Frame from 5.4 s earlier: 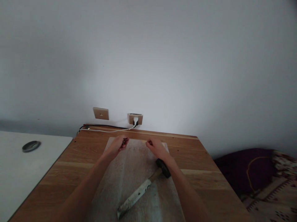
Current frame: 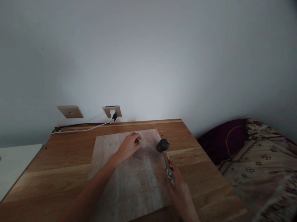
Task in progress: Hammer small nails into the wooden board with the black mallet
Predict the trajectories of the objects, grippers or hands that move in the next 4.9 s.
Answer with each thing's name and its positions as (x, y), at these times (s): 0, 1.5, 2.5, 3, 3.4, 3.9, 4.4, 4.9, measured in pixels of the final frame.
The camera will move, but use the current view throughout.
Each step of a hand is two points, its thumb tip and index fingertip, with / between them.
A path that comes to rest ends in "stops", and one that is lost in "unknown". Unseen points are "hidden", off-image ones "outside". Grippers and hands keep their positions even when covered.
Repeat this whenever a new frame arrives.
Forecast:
black mallet with white handle: (168, 164) (167, 166) (167, 166) (168, 167) (164, 159) (159, 155) (161, 158) (164, 162)
small nail: (139, 141) (147, 137) stops
left hand: (135, 144)/(141, 142) (145, 137)/(146, 138) (146, 138)/(149, 138) (148, 139)/(150, 138) (148, 140)/(150, 136) (147, 141)/(150, 134) (146, 141)/(149, 134) (135, 152)/(140, 153)
right hand: (168, 173)/(168, 161) (168, 175)/(168, 161) (168, 174)/(167, 164) (164, 171)/(165, 162) (159, 160)/(159, 154) (156, 156)/(155, 150) unknown

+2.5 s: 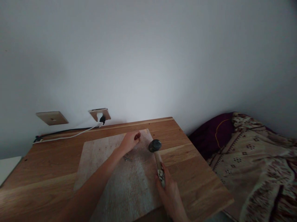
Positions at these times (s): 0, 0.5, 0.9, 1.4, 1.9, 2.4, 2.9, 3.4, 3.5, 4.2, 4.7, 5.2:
black mallet with white handle: (159, 166) (160, 166) (155, 159) (151, 155) (153, 159) (156, 162) (155, 163) (148, 158) (147, 157) (151, 164) stops
left hand: (138, 139)/(140, 139) (139, 140)/(141, 139) (140, 141)/(141, 136) (139, 142)/(142, 135) (137, 142)/(141, 135) (126, 155)/(131, 155) (134, 141)/(135, 140) (133, 142)/(135, 137) (133, 142)/(135, 137) (126, 164)/(128, 159) (122, 147)/(126, 148) (125, 143)/(130, 145)
right hand: (159, 175)/(159, 163) (155, 171)/(158, 162) (149, 161)/(150, 155) (146, 158)/(147, 151) unknown

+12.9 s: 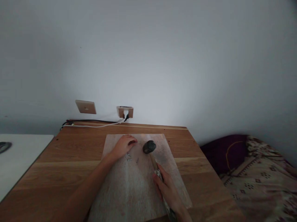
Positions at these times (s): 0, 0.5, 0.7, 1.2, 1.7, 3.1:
black mallet with white handle: (157, 170) (149, 161) (147, 160) (148, 162) (154, 170) (147, 165)
small nail: hidden hidden hidden hidden (129, 152) (130, 140)
left hand: (134, 144)/(136, 144) (133, 144)/(137, 137) (132, 144)/(136, 138) (132, 144)/(137, 138) (127, 156)/(128, 157) (129, 144)/(133, 139)
right hand: (153, 171)/(152, 164) (145, 162)/(143, 155) (143, 162)/(142, 154) (144, 163)/(142, 156) (150, 171)/(149, 164) (143, 166)/(142, 158)

